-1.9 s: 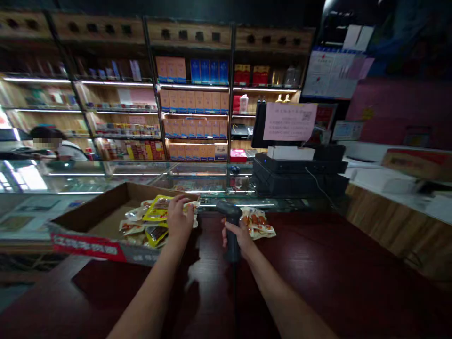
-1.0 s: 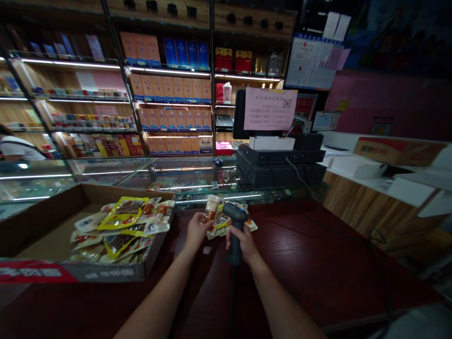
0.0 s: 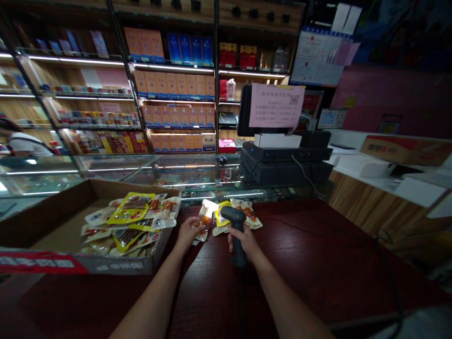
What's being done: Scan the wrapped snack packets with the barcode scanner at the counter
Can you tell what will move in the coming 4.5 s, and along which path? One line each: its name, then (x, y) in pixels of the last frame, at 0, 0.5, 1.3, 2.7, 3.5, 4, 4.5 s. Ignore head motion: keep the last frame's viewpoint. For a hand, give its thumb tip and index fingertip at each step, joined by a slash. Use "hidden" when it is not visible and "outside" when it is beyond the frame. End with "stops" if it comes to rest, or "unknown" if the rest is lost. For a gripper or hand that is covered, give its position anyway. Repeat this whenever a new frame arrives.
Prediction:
black barcode scanner: (237, 232) (233, 230) (177, 227) (234, 233) (232, 234) (229, 230) (196, 227)
white sausage snack packet: (206, 218) (205, 212) (128, 202) (129, 210) (129, 210) (129, 210) hidden
yellow snack packet: (222, 214) (222, 214) (222, 214) (208, 207) (208, 205) (206, 201) (141, 205)
left hand: (206, 226)/(200, 221) (206, 221)/(199, 219) (130, 209)/(118, 206) (205, 213)/(200, 218) (206, 214)/(202, 218) (201, 208)/(197, 213) (122, 210)/(118, 210)
right hand: (228, 227)/(229, 229) (225, 224)/(225, 226) (164, 225)/(167, 225) (226, 229)/(225, 229) (224, 230)/(225, 231) (221, 225)/(221, 225) (186, 223)/(187, 222)

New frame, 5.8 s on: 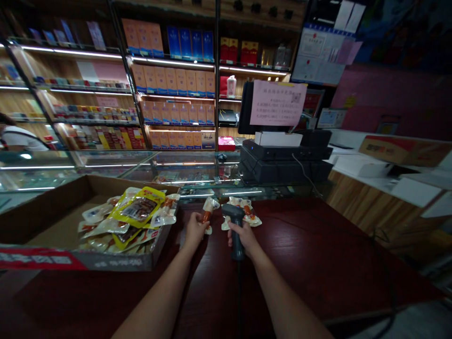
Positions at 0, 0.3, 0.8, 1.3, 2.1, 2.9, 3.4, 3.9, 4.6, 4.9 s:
black barcode scanner: (236, 227) (237, 227) (236, 228) (235, 228) (218, 222) (201, 230) (248, 223) (254, 225) (245, 229) (245, 230)
white sausage snack packet: (208, 213) (206, 212) (207, 212) (206, 213) (160, 200) (140, 204) hidden hidden hidden hidden
left hand: (208, 222)/(202, 218) (206, 220)/(200, 216) (206, 221)/(201, 217) (205, 221)/(202, 217) (163, 204)/(161, 199) (146, 208)/(144, 205) (229, 208)/(224, 213) unknown
right hand: (228, 221)/(229, 225) (228, 221)/(229, 224) (228, 222)/(229, 228) (227, 222)/(228, 224) (207, 215)/(207, 215) (191, 226)/(191, 224) (242, 217)/(240, 219) (249, 219)/(246, 220) (238, 225)/(237, 225) (238, 225)/(237, 224)

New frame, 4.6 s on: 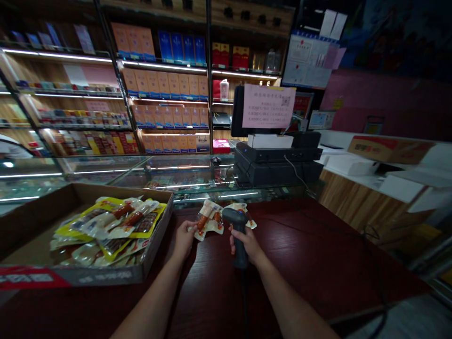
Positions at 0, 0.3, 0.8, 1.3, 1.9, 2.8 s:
black barcode scanner: (239, 234) (239, 234) (237, 235) (192, 229) (184, 232) (240, 229)
white sausage snack packet: (203, 219) (204, 220) (204, 218) (135, 204) (122, 209) hidden
white sausage snack packet: hidden hidden hidden (208, 223) (208, 223) (204, 211)
left hand: (199, 225)/(196, 226) (199, 225)/(196, 226) (199, 224)/(197, 225) (126, 210)/(127, 210) (134, 208)/(133, 204) (203, 218)/(199, 218)
right hand: (232, 230)/(231, 229) (231, 230)/(231, 229) (229, 229)/(228, 229) (180, 226)/(181, 225) (173, 228)/(175, 227) (233, 223)/(232, 224)

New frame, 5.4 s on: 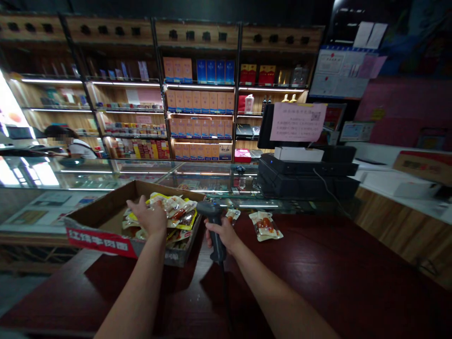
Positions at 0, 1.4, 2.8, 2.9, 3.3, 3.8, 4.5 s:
black barcode scanner: (215, 228) (262, 236) (260, 235) (257, 233) (225, 227) (221, 228) (285, 235)
white sausage snack packet: (232, 216) (231, 219) (232, 219) (232, 214) (181, 199) (176, 202) hidden
right hand: (206, 224)/(206, 223) (255, 229)/(254, 231) (253, 228)/(252, 229) (249, 225)/(248, 226) (217, 221)/(216, 222) (213, 224)/(213, 224) (279, 227)/(276, 229)

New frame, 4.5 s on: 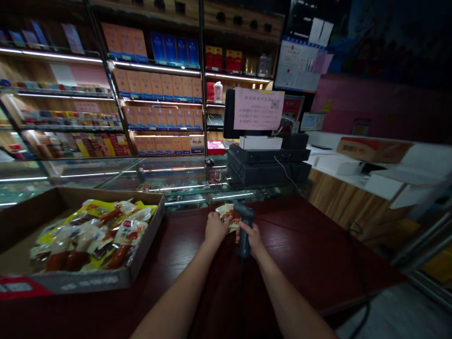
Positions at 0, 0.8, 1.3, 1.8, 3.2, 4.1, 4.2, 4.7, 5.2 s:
black barcode scanner: (245, 227) (237, 230) (222, 231) (225, 235) (188, 230) (207, 229) (218, 229) (225, 231) (222, 234)
white sausage snack packet: (227, 215) (199, 223) (192, 224) (186, 221) (119, 205) hidden hidden hidden hidden
white sausage snack packet: hidden hidden hidden (142, 248) (142, 248) (142, 248) (142, 248) (184, 216) (182, 218)
left hand: (229, 216)/(222, 213) (200, 237)/(205, 224) (191, 231)/(186, 227) (186, 227)/(179, 223) (134, 209)/(121, 206) (183, 219)/(181, 213) (189, 221)/(185, 216) (186, 226)/(184, 224) (186, 226)/(182, 224)
right hand: (239, 220)/(238, 222) (231, 226)/(230, 225) (215, 226)/(215, 225) (217, 232)/(218, 231) (177, 227)/(178, 226) (197, 226)/(199, 228) (209, 225)/(210, 227) (217, 226)/(218, 227) (214, 230)/(215, 231)

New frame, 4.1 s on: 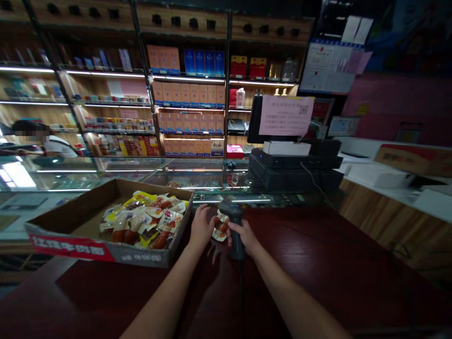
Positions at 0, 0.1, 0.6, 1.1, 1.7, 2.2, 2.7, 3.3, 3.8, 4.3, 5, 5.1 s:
black barcode scanner: (235, 226) (245, 228) (251, 231) (249, 233) (248, 234) (244, 229) (203, 218) (226, 224) (255, 230) (251, 233) stops
white sausage snack packet: (221, 226) (221, 226) (223, 210) (218, 213) (214, 215) (217, 210) (151, 193) (154, 199) stops
left hand: (212, 215)/(211, 209) (216, 218)/(212, 213) (213, 222)/(210, 221) (212, 223)/(209, 220) (212, 223)/(208, 220) (216, 218)/(213, 215) (154, 197)/(146, 200) (203, 211)/(201, 205) (226, 233)/(222, 228) (221, 228)/(215, 223) stops
right hand: (227, 222)/(227, 225) (238, 223)/(237, 225) (244, 226)/(243, 227) (241, 229)/(242, 230) (240, 230)/(240, 230) (236, 224)/(236, 227) (195, 214)/(194, 215) (219, 219)/(218, 220) (248, 223)/(247, 225) (243, 228)/(243, 230) stops

